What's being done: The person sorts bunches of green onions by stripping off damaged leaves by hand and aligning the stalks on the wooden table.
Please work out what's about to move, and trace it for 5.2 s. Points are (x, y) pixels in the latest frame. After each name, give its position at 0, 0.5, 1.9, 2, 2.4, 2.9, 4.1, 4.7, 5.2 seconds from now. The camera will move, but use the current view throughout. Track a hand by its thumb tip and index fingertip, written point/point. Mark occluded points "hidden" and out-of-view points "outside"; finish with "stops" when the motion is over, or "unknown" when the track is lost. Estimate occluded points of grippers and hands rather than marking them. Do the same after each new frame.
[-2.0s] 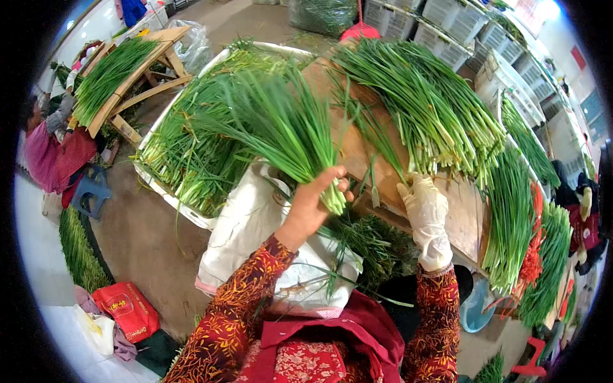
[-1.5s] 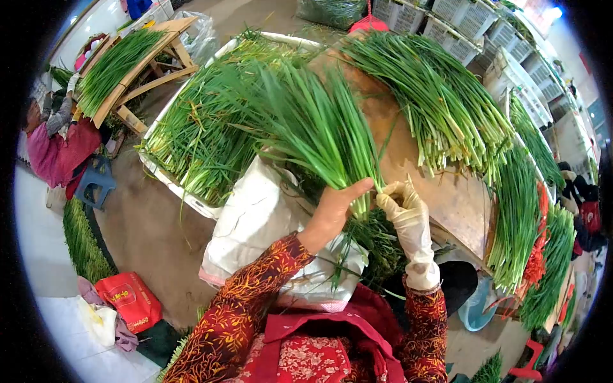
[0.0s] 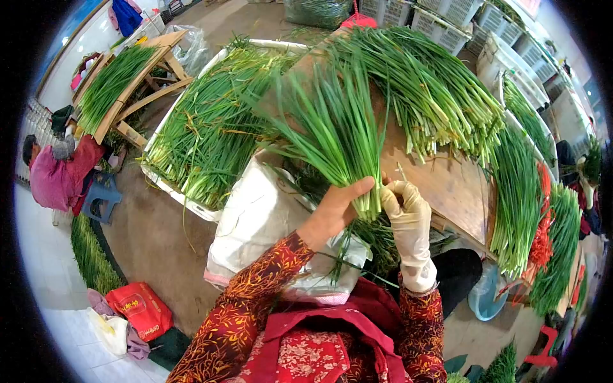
bunch of green onions: (337, 139) (335, 140) (353, 170) (358, 186) (568, 184) (537, 218) hidden hidden hidden
left hand: (371, 181)/(378, 174) (369, 183)/(374, 179) (388, 211)/(394, 207) (389, 221)/(393, 206) (557, 259)/(555, 250) (534, 254)/(532, 259) (502, 214)/(493, 197) (531, 201)/(506, 183) (532, 207)/(517, 186)
right hand: (384, 193)/(387, 190) (391, 194)/(392, 190) (407, 206)/(409, 187) (417, 224)/(416, 196) (501, 296)/(498, 283) (547, 274)/(551, 265) (543, 229)/(548, 213) (527, 220)/(530, 216) (532, 221)/(533, 214)

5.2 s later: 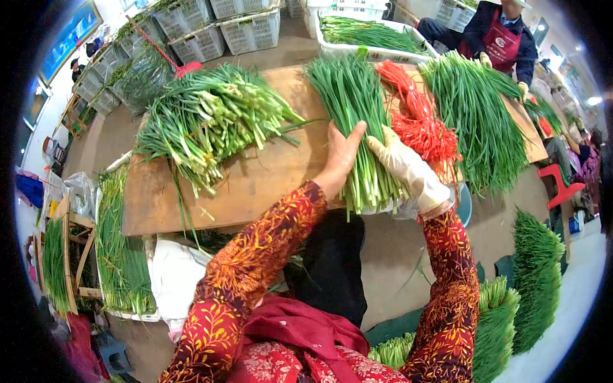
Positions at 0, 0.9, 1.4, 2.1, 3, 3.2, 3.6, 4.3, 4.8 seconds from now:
bunch of green onions: hidden hidden hidden hidden (113, 239) (138, 237) (146, 223) (154, 227) (158, 223)
left hand: (363, 124)/(339, 117) (325, 144)/(312, 139) (320, 172)/(307, 149) (167, 237)/(168, 220) (134, 247)/(130, 235) (157, 240)/(164, 233) (169, 238)/(174, 229) (174, 250)/(180, 242) (174, 251)/(181, 244)
right hand: (369, 140)/(379, 125) (358, 257)/(362, 253) (314, 251)/(317, 246) (179, 175)/(190, 173) (170, 215)/(167, 206) (192, 178)/(191, 170) (194, 194)/(195, 186) (170, 221)/(171, 215) (164, 47)/(166, 53)

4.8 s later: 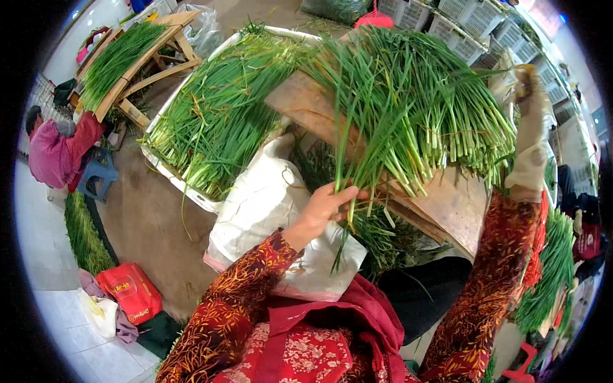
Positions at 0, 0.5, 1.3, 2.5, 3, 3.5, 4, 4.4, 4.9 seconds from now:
bunch of green onions: (356, 144) (341, 142) (334, 129) (346, 145) (249, 124) (323, 166) (330, 159) (313, 164) (322, 152)
left hand: (354, 187)/(358, 184) (346, 184)/(354, 180) (355, 169)/(357, 166) (373, 184)/(376, 174) (289, 138)/(298, 140) (359, 200)/(358, 195) (358, 192)/(359, 188) (343, 186)/(352, 185) (362, 175)/(371, 170)
right hand: (534, 71)/(524, 67) (407, 269)/(398, 262) (394, 249)/(394, 258) (375, 199)/(381, 193) (392, 281)/(394, 276) (375, 199)/(384, 194) (433, 227)/(428, 233) (407, 183)/(413, 183) (393, 187)/(384, 194)

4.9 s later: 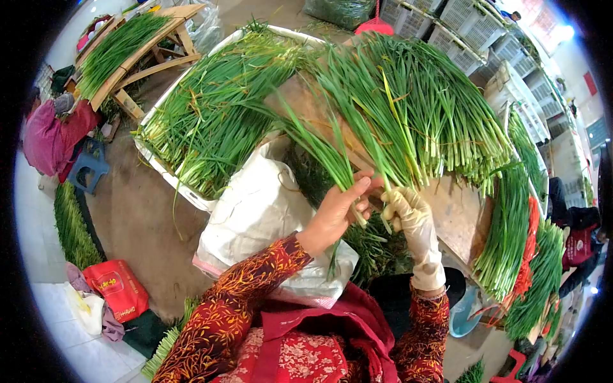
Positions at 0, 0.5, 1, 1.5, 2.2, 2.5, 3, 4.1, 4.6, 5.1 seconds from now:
bunch of green onions: (324, 155) (329, 155) (262, 133) (301, 154) (324, 162) (324, 161) (317, 156) (322, 153) (324, 165) (302, 152)
left hand: (363, 181)/(371, 175) (366, 198)/(371, 202) (292, 148)/(301, 151) (343, 184)/(350, 184) (369, 192)/(370, 189) (366, 196)/(370, 192) (349, 195)/(353, 192) (351, 192)/(357, 190) (344, 213)/(355, 207) (343, 198)/(344, 188)
right hand: (394, 194)/(383, 200) (372, 184)/(371, 182) (355, 279)/(355, 270) (404, 184)/(411, 178) (393, 202)/(389, 204) (500, 214)/(488, 212) (389, 210)/(397, 204) (385, 259)/(382, 259) (363, 156)/(364, 148) (377, 240)/(380, 234)

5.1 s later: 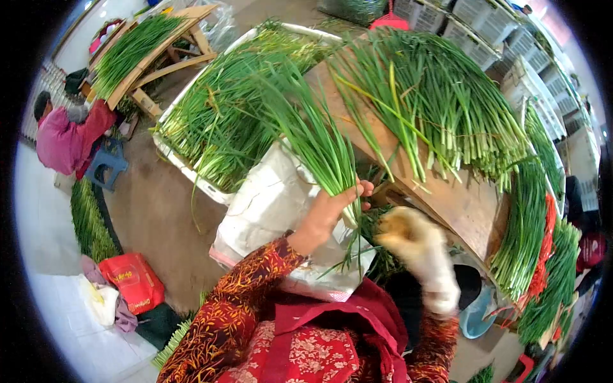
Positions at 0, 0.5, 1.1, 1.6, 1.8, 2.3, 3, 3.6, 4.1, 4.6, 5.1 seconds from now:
bunch of green onions: (318, 144) (213, 125) (318, 135) (337, 145) (341, 152) (311, 128) (295, 113) (267, 112) (320, 133) (338, 131) (329, 137)
left hand: (359, 189)/(360, 179) (290, 133)/(299, 128) (360, 172)/(366, 171) (384, 177)/(384, 175) (383, 181)/(386, 180) (337, 158)/(350, 161) (340, 152)/(349, 140) (302, 129)/(312, 122) (366, 174)/(365, 165) (382, 174)/(382, 165) (365, 173)/(372, 166)
right hand: (392, 231)/(396, 226) (393, 241)/(405, 234) (394, 171)/(405, 170) (403, 172)/(406, 175) (397, 182)/(400, 185) (390, 248)/(393, 240) (391, 199)/(394, 188) (397, 236)/(395, 236) (421, 169)/(421, 176) (386, 200)/(392, 197) (387, 194)/(376, 205)

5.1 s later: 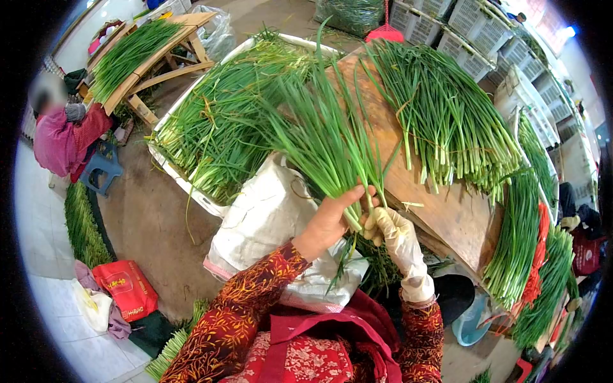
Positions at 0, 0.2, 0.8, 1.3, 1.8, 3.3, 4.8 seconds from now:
bunch of green onions: (324, 153) (322, 153) (315, 157) (316, 160) (325, 157) (293, 141) (309, 147)
left hand: (359, 190)/(366, 182) (362, 200)/(365, 190) (341, 194)/(350, 191) (353, 197)/(356, 192) (362, 206)/(365, 198) (342, 177)/(344, 164) (349, 185)/(350, 178)
right hand: (380, 210)/(370, 221) (372, 197)/(378, 193) (345, 250)/(346, 241) (378, 218)/(375, 223) (379, 203)/(377, 200) (400, 199)/(400, 198) (364, 279)/(368, 274)

